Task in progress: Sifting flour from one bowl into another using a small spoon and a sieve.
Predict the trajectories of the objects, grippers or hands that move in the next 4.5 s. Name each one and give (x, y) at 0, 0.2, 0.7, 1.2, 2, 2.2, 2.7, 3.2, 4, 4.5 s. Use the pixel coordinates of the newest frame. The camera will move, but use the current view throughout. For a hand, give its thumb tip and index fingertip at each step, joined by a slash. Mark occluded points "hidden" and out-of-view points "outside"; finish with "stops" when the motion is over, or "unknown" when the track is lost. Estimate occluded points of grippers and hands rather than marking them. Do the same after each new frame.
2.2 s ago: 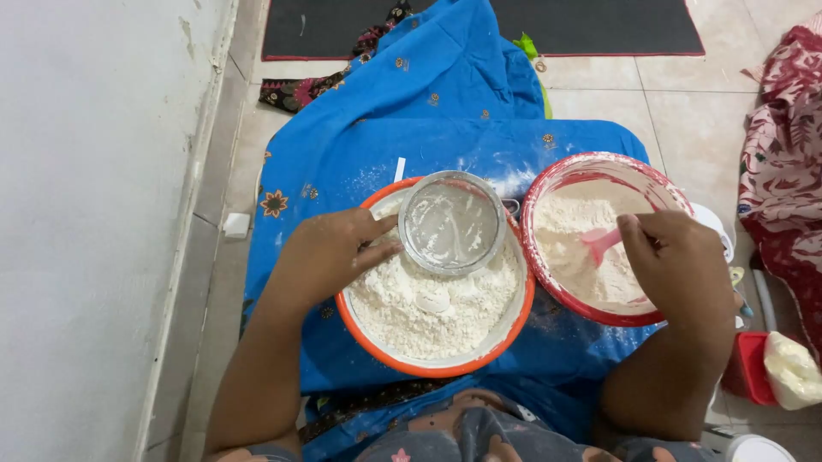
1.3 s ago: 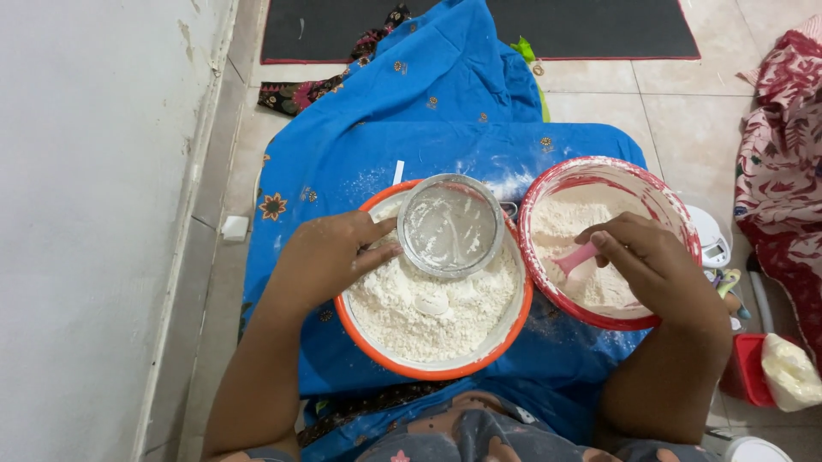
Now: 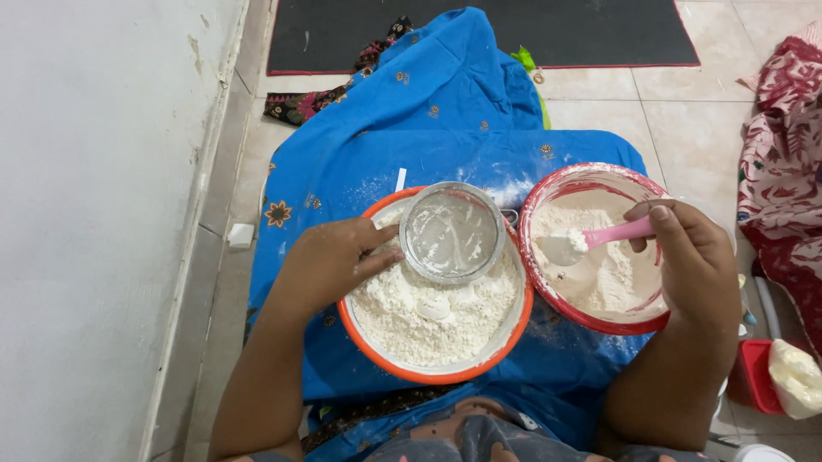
small pink plastic spoon: (596, 237) (599, 235) (476, 237) (467, 236) (456, 270) (462, 243) (459, 254) (462, 242) (454, 270) (479, 223)
left hand: (397, 254)/(394, 229) (399, 254)/(394, 229) (402, 253)/(391, 247) (397, 250)/(385, 250) (398, 249)/(393, 239) (400, 251)/(389, 248) (397, 250)/(380, 254) (398, 250)/(389, 246) stops
right hand: (660, 212)/(634, 219) (668, 216)/(640, 218) (499, 248)/(494, 230) (498, 257)/(496, 239) (491, 281)/(489, 274) (496, 266)/(496, 256) (490, 270)/(482, 255) (497, 265)/(493, 255) (496, 284)/(493, 273) (507, 253)/(508, 241)

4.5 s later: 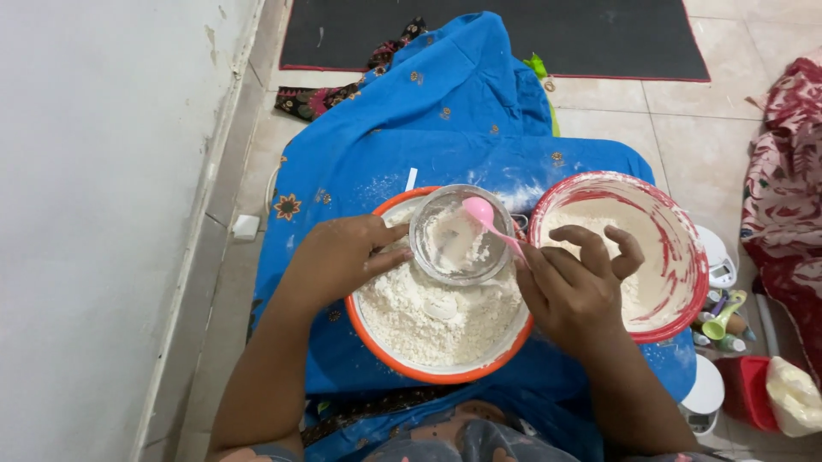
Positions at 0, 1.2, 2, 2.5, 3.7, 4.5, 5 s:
small pink plastic spoon: (491, 225) (483, 222) (463, 258) (481, 244) (489, 222) (459, 249) (473, 270)
right hand: (517, 256)/(519, 244) (511, 254)/(512, 240) (497, 272)/(499, 264) (514, 261)/(517, 257) (524, 253)/(524, 242) (497, 274)/(493, 259) (507, 283)/(510, 271)

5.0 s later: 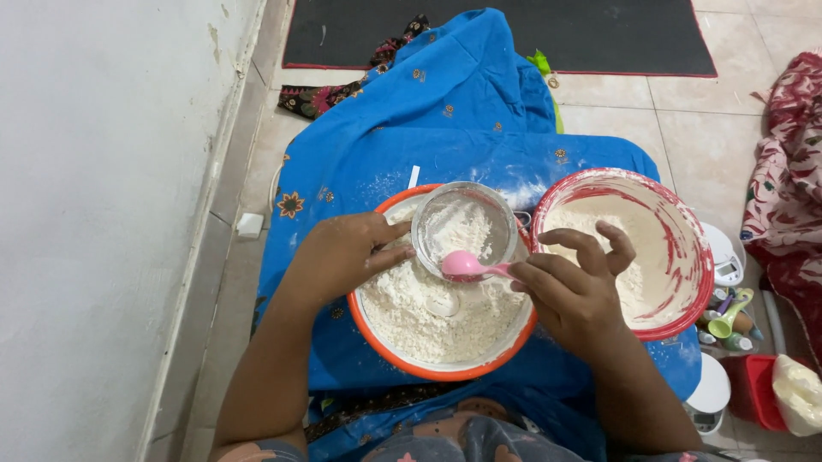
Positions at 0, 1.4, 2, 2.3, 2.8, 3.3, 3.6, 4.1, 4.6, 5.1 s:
small pink plastic spoon: (475, 268) (466, 254) (463, 252) (464, 251) (468, 252) (469, 254) (469, 251) (467, 249) (460, 248) (466, 254)
left hand: (407, 247)/(407, 232) (410, 249)/(396, 247) (407, 257)/(403, 231) stops
right hand: (509, 281)/(512, 269) (494, 280)/(496, 268) (494, 285)/(492, 263) (495, 285)/(489, 259) (499, 284)/(492, 263) (501, 284)/(493, 262) (501, 284)/(494, 261) (500, 282)/(495, 262) (493, 282)/(481, 260) (493, 280)/(485, 263)

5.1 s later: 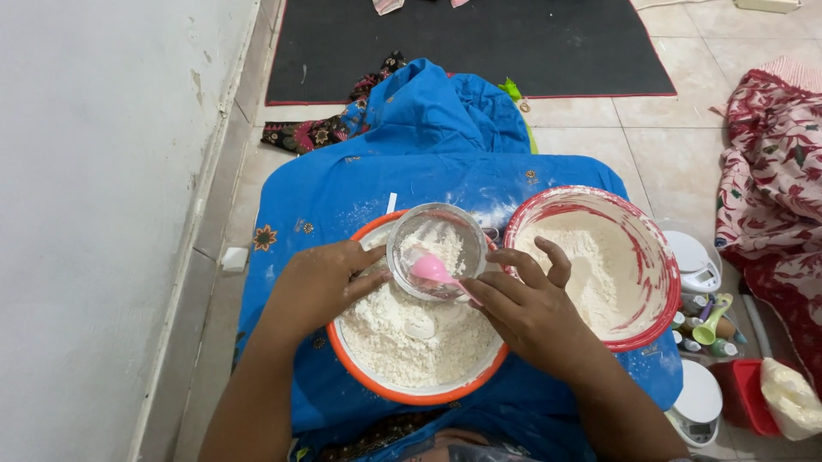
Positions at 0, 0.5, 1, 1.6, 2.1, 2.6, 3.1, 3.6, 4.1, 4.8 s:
small pink plastic spoon: (441, 275) (449, 285) (445, 253) (441, 257) (453, 253) (438, 289) (448, 269) (459, 259) (472, 246) (457, 253)
left hand: (382, 270)/(381, 251) (386, 272)/(383, 254) (385, 277)/(383, 261) (385, 277)/(382, 262) (382, 275)/(382, 259) (383, 276)/(377, 269) (382, 277)/(380, 264) stops
right hand: (468, 299)/(459, 282) (480, 306)/(476, 294) (472, 287)/(462, 265) (470, 291)/(462, 273) (476, 285)/(474, 270) (468, 304)/(466, 291) (478, 289)/(474, 275) (494, 279)/(490, 266) (505, 270)/(502, 258) (489, 281)/(485, 267)

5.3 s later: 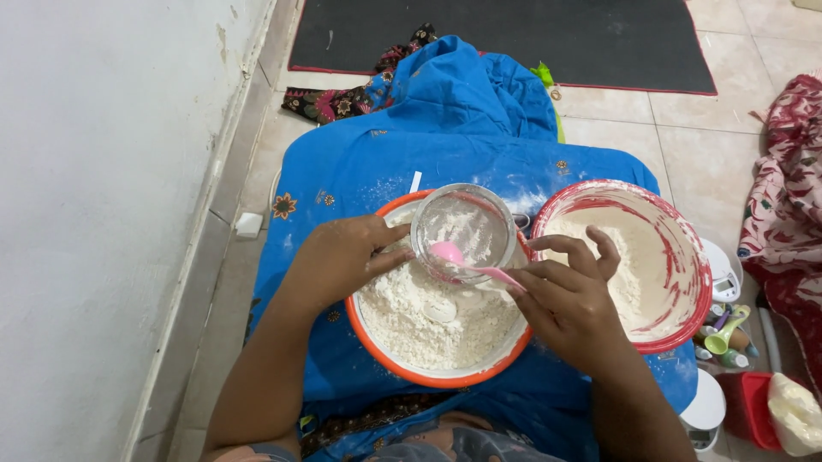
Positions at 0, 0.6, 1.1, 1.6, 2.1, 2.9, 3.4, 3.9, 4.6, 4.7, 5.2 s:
small pink plastic spoon: (466, 266) (467, 249) (472, 237) (462, 265) (472, 251) (481, 229) (479, 233) (478, 236) (497, 245) (482, 263) (601, 215)
left hand: (406, 251)/(407, 233) (406, 251)/(406, 233) (407, 253)/(398, 244) (406, 254)/(395, 249) (408, 251)/(397, 244) (407, 249)/(397, 244) (407, 249)/(403, 239) (406, 250)/(403, 237) (407, 247)/(405, 233) stops
right hand: (508, 282)/(503, 272) (498, 278)/(496, 264) (499, 269)/(496, 252) (496, 285)/(488, 269) (502, 270)/(501, 260) (508, 261)/(510, 250) (506, 264)/(506, 250) (505, 264)/(504, 249) (526, 255)/(531, 258) (516, 265)/(519, 269) (648, 236)/(651, 231)

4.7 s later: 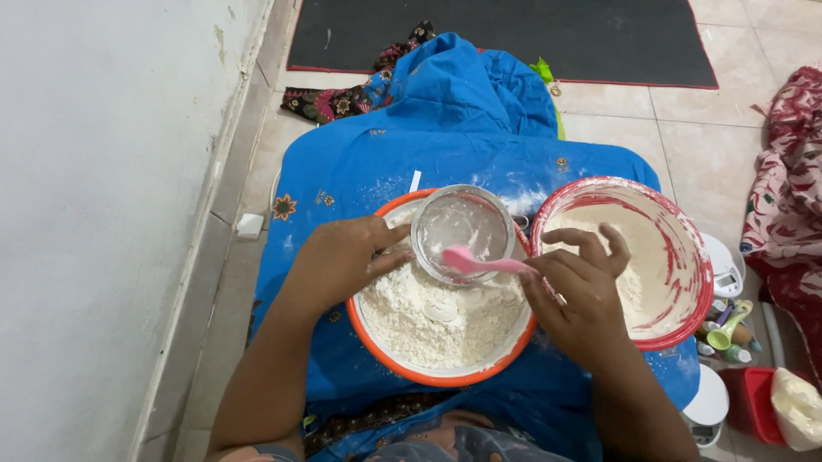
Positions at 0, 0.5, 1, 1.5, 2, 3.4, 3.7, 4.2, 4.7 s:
small pink plastic spoon: (482, 264) (601, 215) (653, 257) (664, 244) (613, 245) (580, 266) (584, 271) (599, 262) (600, 227)
right hand: (516, 266)/(519, 270) (648, 236)/(651, 231) (694, 260)/(695, 265) (697, 255)/(694, 261) (639, 259)/(645, 264) (605, 270)/(607, 281) (616, 273)/(610, 290) (651, 253)/(639, 254) (673, 210)/(656, 213)

